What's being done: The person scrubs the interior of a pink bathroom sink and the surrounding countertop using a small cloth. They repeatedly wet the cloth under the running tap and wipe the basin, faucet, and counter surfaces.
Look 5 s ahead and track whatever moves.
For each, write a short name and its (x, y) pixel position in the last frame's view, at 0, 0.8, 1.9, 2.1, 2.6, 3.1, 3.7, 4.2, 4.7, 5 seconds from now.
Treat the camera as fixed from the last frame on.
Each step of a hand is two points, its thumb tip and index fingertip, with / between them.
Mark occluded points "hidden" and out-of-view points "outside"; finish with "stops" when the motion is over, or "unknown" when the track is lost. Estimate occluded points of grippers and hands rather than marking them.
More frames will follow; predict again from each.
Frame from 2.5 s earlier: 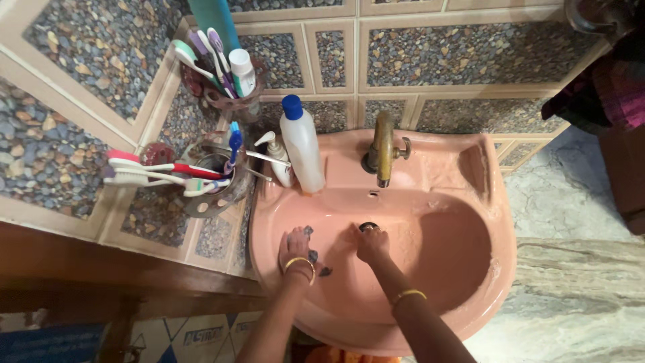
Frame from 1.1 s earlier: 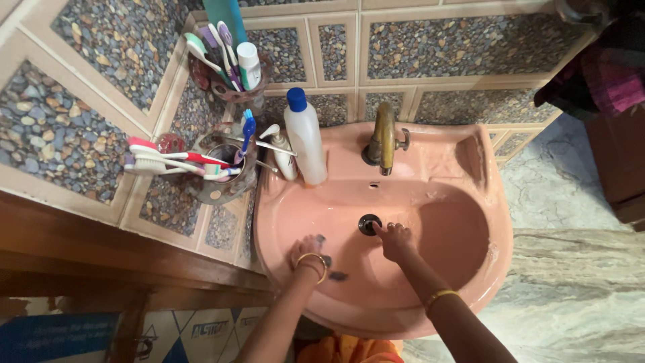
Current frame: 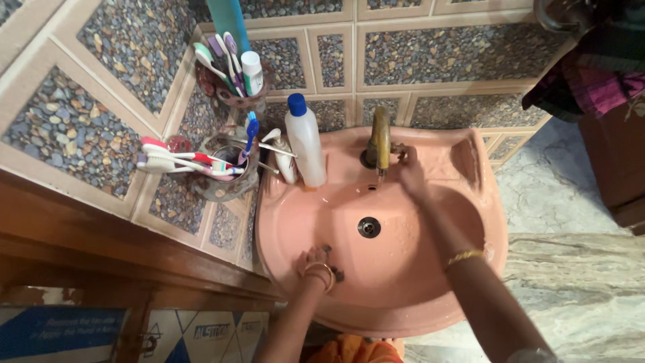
small grey scrubbing cloth: (331, 266) (337, 276) (328, 271) (313, 260) (328, 279) (338, 287) (352, 298) (317, 281) (301, 262) (295, 243)
left hand: (338, 278)/(324, 250) (348, 285)/(338, 264) (325, 274)/(323, 257) (316, 269)/(313, 252) (331, 280)/(326, 267) (331, 282)/(327, 274) (349, 295)/(342, 294) (322, 284)/(324, 281) (298, 266)/(299, 261) (320, 258)/(327, 246)
right hand: (395, 160)/(403, 147) (398, 152)/(411, 155) (405, 162)/(404, 151) (409, 141)/(412, 134) (372, 211)/(375, 210) (352, 275)/(356, 273) (351, 277)/(358, 282) (355, 268)/(363, 282) (352, 282)/(359, 279) (315, 271)/(318, 242)

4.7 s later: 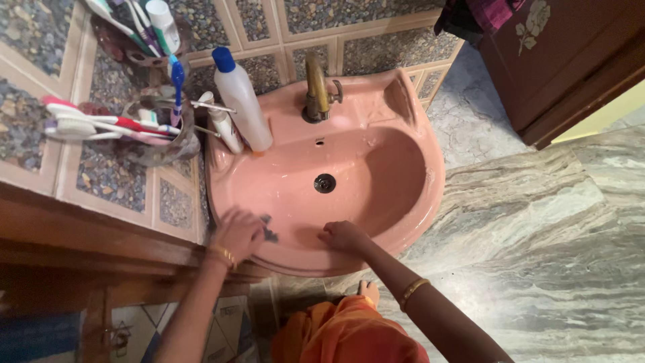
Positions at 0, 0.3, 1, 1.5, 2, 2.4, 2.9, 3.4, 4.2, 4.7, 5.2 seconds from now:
small grey scrubbing cloth: (266, 228) (256, 212) (267, 235) (249, 236) (265, 252) (368, 240) (376, 248) (400, 223) (413, 171) (380, 129) (378, 99)
left hand: (263, 231)/(263, 228) (284, 220)/(288, 208) (248, 202)/(244, 185) (245, 195)/(236, 176) (267, 224)/(269, 222) (362, 251)/(351, 237) (387, 250)/(370, 231) (396, 196)/(385, 210) (417, 194)/(415, 171) (384, 134)/(379, 128) (392, 116)/(379, 97)
right hand: (320, 236)/(326, 232) (280, 231)/(278, 203) (267, 255)/(274, 236) (252, 249)/(248, 218) (259, 261)/(258, 247) (371, 227)/(368, 224) (400, 188)/(390, 190) (414, 206)/(414, 199) (426, 161)/(429, 158) (425, 139)/(430, 112) (409, 133)/(418, 91)

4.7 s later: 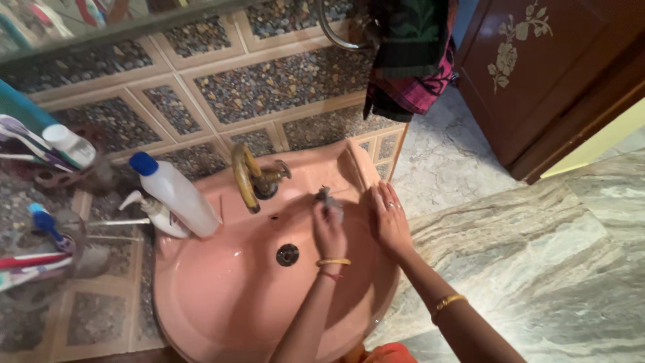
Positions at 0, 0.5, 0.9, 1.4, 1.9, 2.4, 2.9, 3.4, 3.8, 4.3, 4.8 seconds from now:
small grey scrubbing cloth: (329, 205) (325, 172) (302, 177) (306, 184) (318, 183) (330, 187) (330, 186) (330, 181) (318, 182) (310, 229) (308, 214)
left hand: (333, 211)/(329, 203) (341, 189)/(327, 170) (312, 191)/(295, 175) (319, 209)/(308, 192) (329, 207)/(317, 191) (343, 213)/(332, 197) (346, 207)/(332, 191) (350, 208)/(335, 187) (351, 208)/(340, 193) (312, 208)/(298, 200) (314, 209)/(313, 205)
right hand: (375, 212)/(376, 185) (359, 206)/(359, 166) (356, 209)/(352, 172) (351, 191)/(352, 162) (359, 187)/(351, 165) (355, 187)/(346, 164) (357, 184)/(353, 154) (357, 182)/(351, 153) stops

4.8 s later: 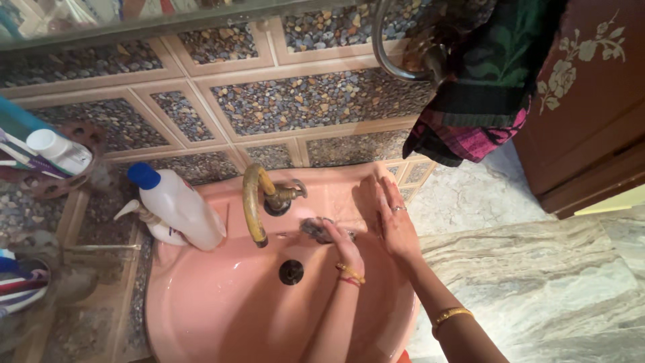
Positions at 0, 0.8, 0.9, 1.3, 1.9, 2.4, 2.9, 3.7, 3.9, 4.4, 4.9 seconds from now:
small grey scrubbing cloth: (317, 230) (319, 201) (345, 208) (326, 198) (356, 213) (361, 212) (356, 191) (330, 209) (335, 199) (299, 219) (314, 218)
left hand: (325, 227)/(324, 219) (351, 213)/(332, 192) (370, 218)/(350, 196) (350, 216)/(342, 197) (362, 223)/(364, 212) (373, 237)/(370, 220) (370, 222)/(366, 203) (346, 230)/(337, 211) (349, 220)/(345, 205) (280, 221)/(261, 197) (286, 223)/(267, 202)
right hand: (380, 216)/(376, 183) (381, 217)/(379, 184) (378, 219)/(379, 184) (382, 215)/(378, 185) (382, 213)/(380, 184) (382, 216)/(377, 185) (383, 214)/(377, 185) (384, 218)/(382, 189) (374, 231)/(360, 207) (311, 222)/(311, 202) (327, 217)/(332, 210)

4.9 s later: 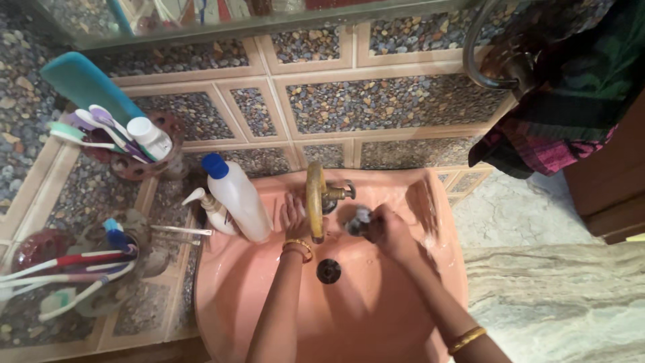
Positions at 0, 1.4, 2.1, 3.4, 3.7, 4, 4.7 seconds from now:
small grey scrubbing cloth: (359, 222) (409, 214) (377, 214) (363, 214) (365, 201) (413, 207) (368, 208)
right hand: (372, 222)/(377, 215) (369, 244)/(379, 207) (357, 241)/(365, 210) (342, 239)/(342, 209) (339, 231)/(342, 201) (373, 238)/(391, 204) (335, 247)/(345, 210)

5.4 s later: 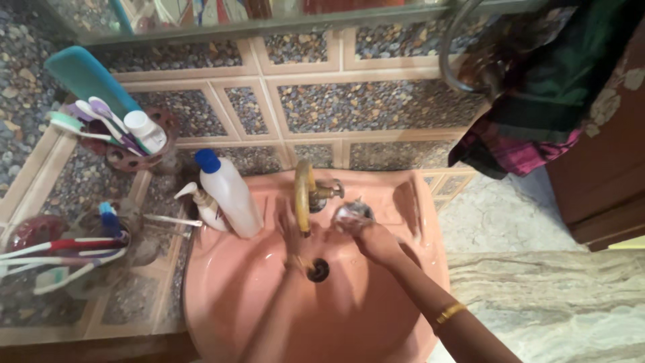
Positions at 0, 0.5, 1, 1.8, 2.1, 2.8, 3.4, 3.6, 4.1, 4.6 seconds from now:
small grey scrubbing cloth: (354, 215) (380, 235) (379, 234) (349, 219) (368, 214) (372, 216) (324, 182) (336, 182) (367, 189) (371, 202)
left hand: (325, 231)/(314, 205) (371, 247)/(373, 225) (358, 220)/(357, 220) (378, 232)/(359, 206) (403, 232)/(393, 220) (387, 221)/(390, 218) (373, 175)/(349, 177) (384, 179)/(351, 174) (406, 196)/(386, 185) (401, 230)/(389, 204)
right hand: (354, 233)/(340, 222) (388, 209)/(379, 222) (380, 226)/(377, 219) (402, 212)/(396, 195) (409, 201)/(399, 188) (412, 208)/(403, 196) (412, 210)/(404, 197) (411, 209)/(404, 196) (412, 206)/(408, 187) (421, 213)/(421, 185)

